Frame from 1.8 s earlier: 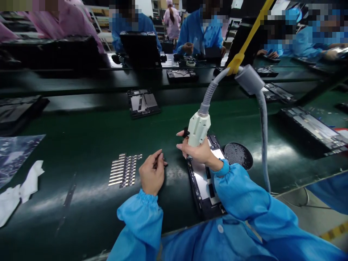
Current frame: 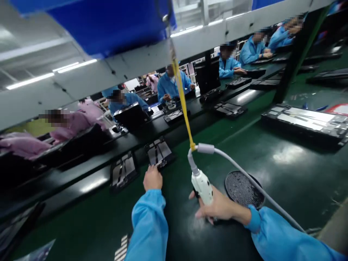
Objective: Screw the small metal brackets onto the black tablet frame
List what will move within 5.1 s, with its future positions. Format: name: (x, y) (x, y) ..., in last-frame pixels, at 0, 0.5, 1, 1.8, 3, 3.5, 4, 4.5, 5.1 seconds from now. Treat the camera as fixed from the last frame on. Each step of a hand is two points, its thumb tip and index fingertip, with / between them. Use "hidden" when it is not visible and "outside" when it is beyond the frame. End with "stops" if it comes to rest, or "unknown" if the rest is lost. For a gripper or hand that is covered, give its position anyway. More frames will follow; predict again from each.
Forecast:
white corded electric screwdriver: (202, 187) (189, 194) (196, 194) (238, 150) (235, 167) (184, 189) (181, 194) (180, 201) (248, 154)
black tablet frame: (159, 154) (115, 184) stops
black tablet frame: (124, 170) (124, 170) (150, 187) (207, 224) (217, 235) stops
strip of small metal brackets: (160, 249) (160, 249) (160, 249) (160, 249) (160, 249) (160, 249) (161, 248) (161, 248) (175, 256)
right hand: (196, 222)/(191, 200) (190, 211)/(194, 201) (193, 216)/(196, 206) (223, 164)/(224, 158) (208, 193)/(208, 176) (168, 222)/(172, 214) (168, 226)/(172, 218) (166, 228)/(165, 211) (226, 170)/(229, 164)

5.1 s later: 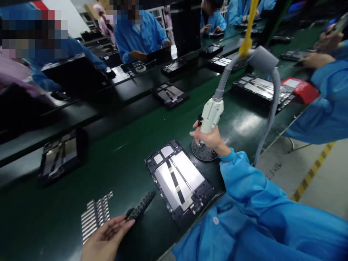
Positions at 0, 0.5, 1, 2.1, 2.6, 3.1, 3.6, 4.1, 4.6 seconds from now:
white corded electric screwdriver: (211, 116) (197, 121) (204, 121) (156, 141) (152, 147) (150, 154) (153, 153) (154, 153) (172, 133)
black tablet frame: (178, 181) (178, 181) (178, 181) (178, 181) (178, 181) (178, 181) (184, 180) stops
strip of small metal brackets: (141, 206) (142, 202) (143, 197) (144, 196) (143, 196) (131, 206) stops
right hand: (189, 132)/(194, 127) (184, 136)/(185, 130) (186, 134)/(187, 127) (138, 167)/(137, 154) (137, 170)/(137, 159) (136, 175)/(137, 167) (139, 178)/(137, 166) (139, 177)/(139, 168) (148, 158)/(150, 145)

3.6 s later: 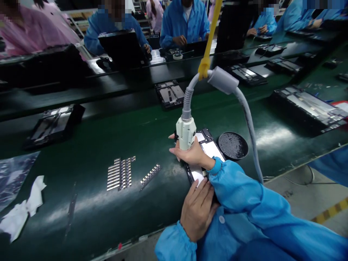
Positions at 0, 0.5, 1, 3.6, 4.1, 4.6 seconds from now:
white corded electric screwdriver: (186, 133) (187, 134) (216, 117) hidden (187, 128) (264, 109)
black tablet frame: (202, 168) (202, 169) (200, 170) (147, 100) stops
black tablet frame: (170, 93) (170, 93) (170, 93) hidden hidden (201, 161)
left hand: (218, 203)/(215, 188) (218, 203)/(216, 188) (205, 183)/(208, 174) unknown
right hand: (169, 151)/(169, 140) (170, 150)/(170, 142) (187, 134)/(190, 124) (191, 139)/(188, 131) (190, 147)/(191, 136) (241, 116)/(243, 115)

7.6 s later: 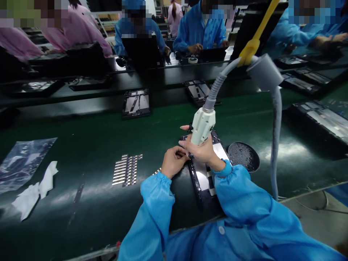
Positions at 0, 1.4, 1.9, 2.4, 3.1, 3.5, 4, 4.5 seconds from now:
white corded electric screwdriver: (202, 126) hidden (262, 126) (257, 127) (245, 131) (240, 122) (213, 124) (207, 126)
strip of small metal brackets: (157, 172) (167, 177) (155, 176) hidden hidden (152, 175) stops
left hand: (189, 157)/(187, 156) (162, 186)/(157, 180) (157, 181)/(152, 184) unknown

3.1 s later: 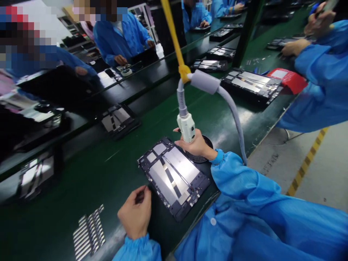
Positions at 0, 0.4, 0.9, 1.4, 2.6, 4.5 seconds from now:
white corded electric screwdriver: (186, 128) (161, 133) (147, 142) (142, 147) (187, 121) (188, 112)
black tablet frame: (173, 178) (173, 178) (173, 178) (173, 178) (179, 175) (89, 142)
black tablet frame: (117, 120) (117, 120) (117, 120) (117, 120) (117, 120) (151, 180)
left hand: (148, 187)/(145, 187) (153, 182)/(156, 180) (133, 186)/(134, 181) (129, 187)/(133, 179) (201, 213)/(197, 199) (147, 216)/(142, 195)
right hand: (177, 142)/(178, 136) (140, 164)/(139, 147) (133, 167)/(133, 158) (128, 173)/(128, 162) (162, 141)/(165, 125) (172, 130)/(175, 122)

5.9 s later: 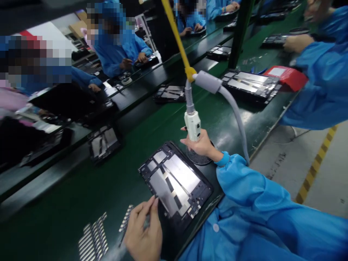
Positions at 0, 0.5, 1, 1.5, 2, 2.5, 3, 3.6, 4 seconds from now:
white corded electric screwdriver: (192, 126) (180, 134) (135, 161) (136, 162) (133, 173) (199, 116) (190, 122) (179, 123) (145, 149)
left hand: (158, 201)/(155, 197) (154, 187)/(156, 188) (157, 184)/(154, 182) (156, 186)/(154, 183) (154, 186)/(152, 184) (151, 181)/(150, 186) (152, 179)/(150, 192) (156, 176)/(155, 180) (157, 175)/(157, 179)
right hand: (183, 140)/(184, 132) (155, 165)/(156, 145) (122, 191)/(122, 174) (125, 189)/(124, 173) (125, 195)/(130, 184) (179, 138)/(185, 130) (180, 138)/(182, 131) (151, 152)/(154, 138) (137, 170)/(138, 162)

